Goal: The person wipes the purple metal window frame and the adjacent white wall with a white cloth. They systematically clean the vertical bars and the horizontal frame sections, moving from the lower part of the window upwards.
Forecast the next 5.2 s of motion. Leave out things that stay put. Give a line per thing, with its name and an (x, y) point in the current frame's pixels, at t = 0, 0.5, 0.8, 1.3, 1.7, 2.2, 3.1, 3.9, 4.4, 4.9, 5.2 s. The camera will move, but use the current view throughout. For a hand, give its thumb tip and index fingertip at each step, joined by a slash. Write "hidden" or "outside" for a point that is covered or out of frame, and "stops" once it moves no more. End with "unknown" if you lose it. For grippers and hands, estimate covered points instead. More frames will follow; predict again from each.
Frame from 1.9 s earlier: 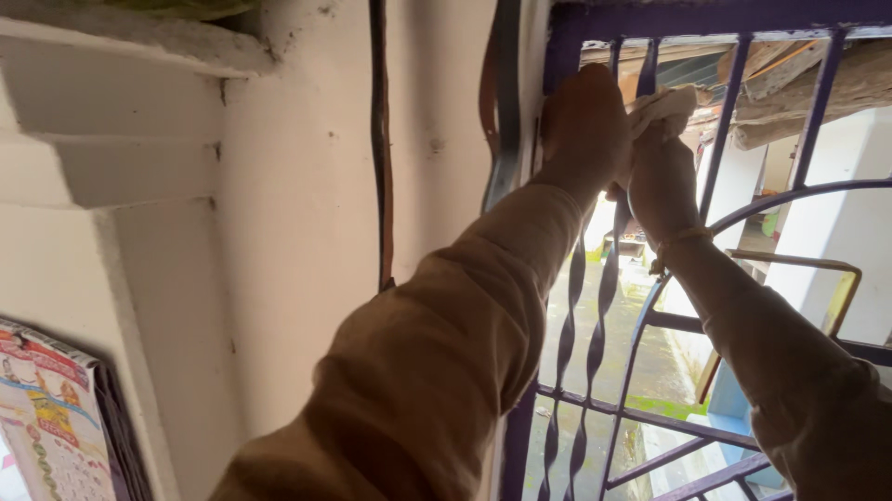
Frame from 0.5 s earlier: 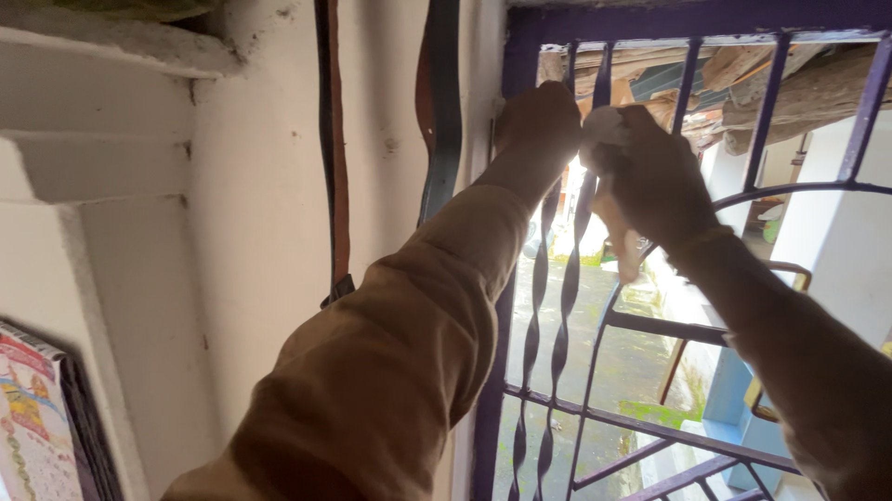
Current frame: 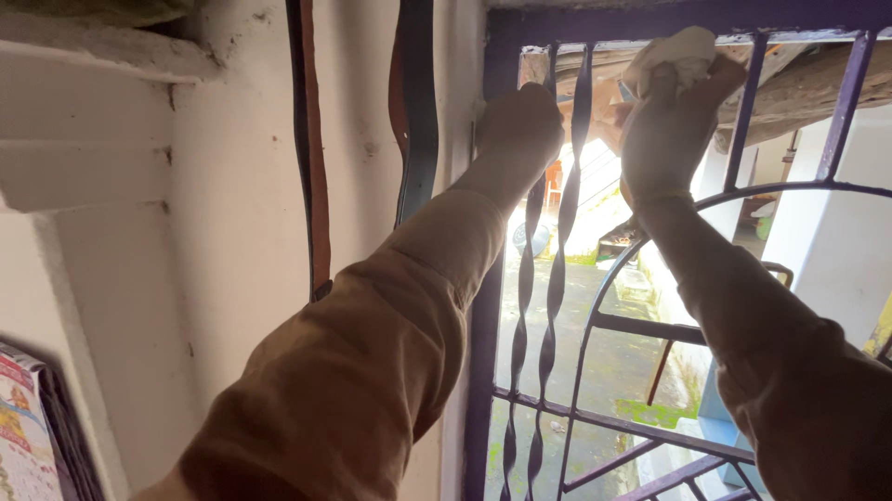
white cloth: (672, 61) (648, 110) (662, 69) (657, 141) (665, 102) (651, 121) (747, 114) (761, 97) (777, 89) (775, 92) (776, 77)
left hand: (555, 115)/(536, 114) (555, 117)/(536, 116) (560, 118)/(539, 115) (554, 115)/(535, 115) (557, 118)/(540, 119) (586, 116)/(603, 89) (687, 76)/(659, 82) (694, 62)/(680, 83) (696, 67)/(688, 86) stops
right hand: (662, 73)/(693, 50) (644, 102)/(634, 120) (666, 52)/(657, 60) (669, 105)/(659, 100) (677, 62)/(654, 78) (659, 95)/(637, 108) (726, 131)/(724, 134) (730, 118)/(774, 104) (778, 76)/(741, 90) (774, 86)/(775, 82) (748, 88)/(760, 69)

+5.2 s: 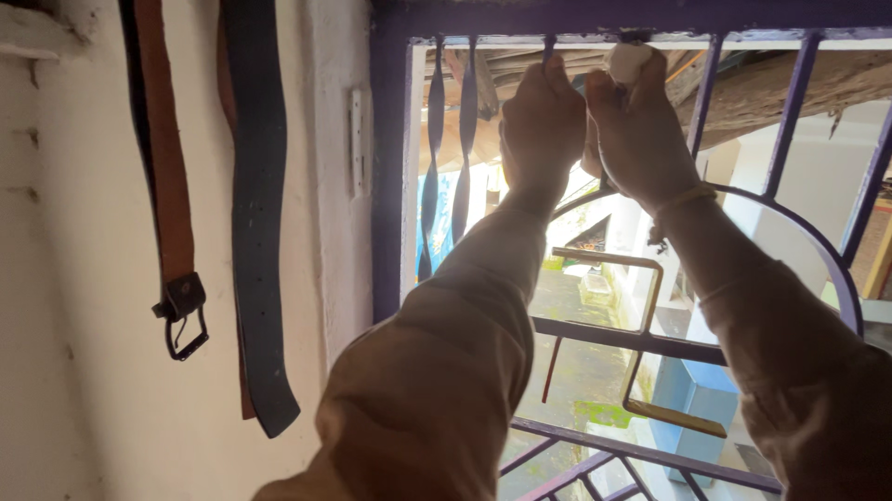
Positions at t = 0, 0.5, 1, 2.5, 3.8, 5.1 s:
white cloth: (627, 70) (626, 120) (625, 96) (603, 80) (593, 138) (665, 33)
left hand: (552, 57)/(559, 80) (551, 56)/(562, 77) (554, 54)/(566, 73) (548, 47)/(551, 99) (545, 53)/(558, 99) (538, 51)/(547, 102)
right hand: (599, 80)/(615, 62) (608, 110)/(606, 127) (612, 112)/(605, 125) (595, 77)/(611, 79) (581, 179)/(599, 146) (658, 23)/(637, 26)

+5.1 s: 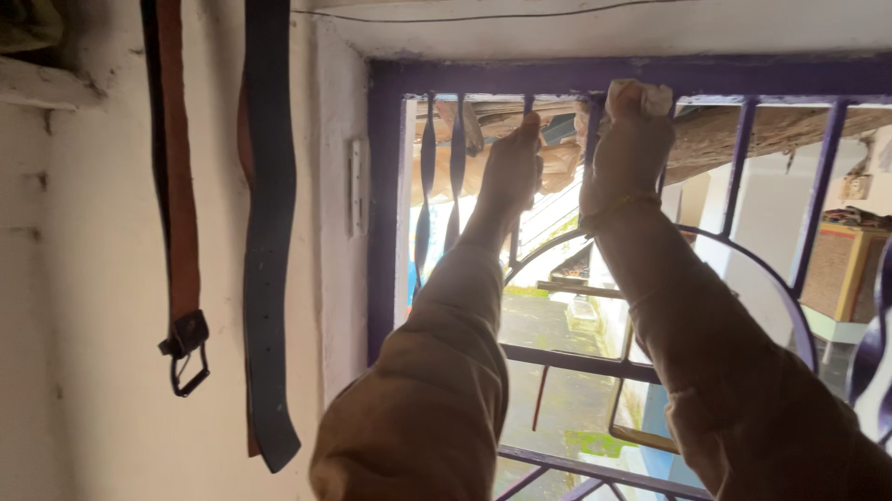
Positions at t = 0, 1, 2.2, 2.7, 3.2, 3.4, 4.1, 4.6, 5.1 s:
white cloth: (636, 100) (562, 119) (542, 113) (527, 111) (520, 124) (524, 118) (518, 131) (571, 118) (540, 137)
left hand: (530, 113)/(539, 154) (534, 141)/(543, 168) (533, 163)/(537, 156) (527, 139)/(540, 154) (535, 133)/(551, 157) (540, 140)/(551, 161) (551, 149)/(572, 163) (518, 118)/(545, 160) (517, 119)/(543, 158)
right hand: (630, 92)/(612, 94) (567, 93)/(561, 102) (536, 110)/(532, 117) (536, 88)/(530, 103) (527, 122)/(506, 129) (526, 114)/(508, 120) (520, 126)/(532, 117) (576, 130)/(579, 105) (543, 116)/(555, 122)

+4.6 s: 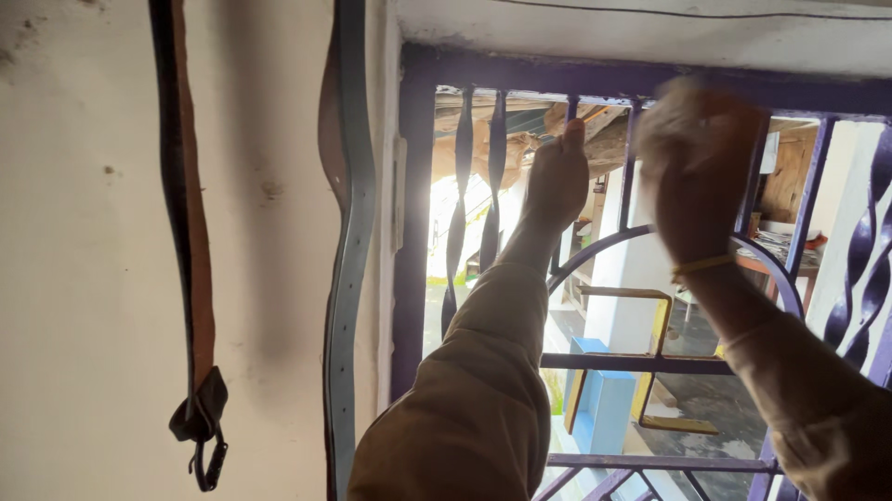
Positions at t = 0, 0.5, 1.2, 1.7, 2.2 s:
white cloth: (672, 122) (627, 141) (631, 189) (638, 124) (621, 184)
right hand: (673, 136)/(688, 110) (640, 118)/(640, 125) (596, 211)/(650, 177) (618, 117)/(648, 115) (608, 204)/(632, 175)

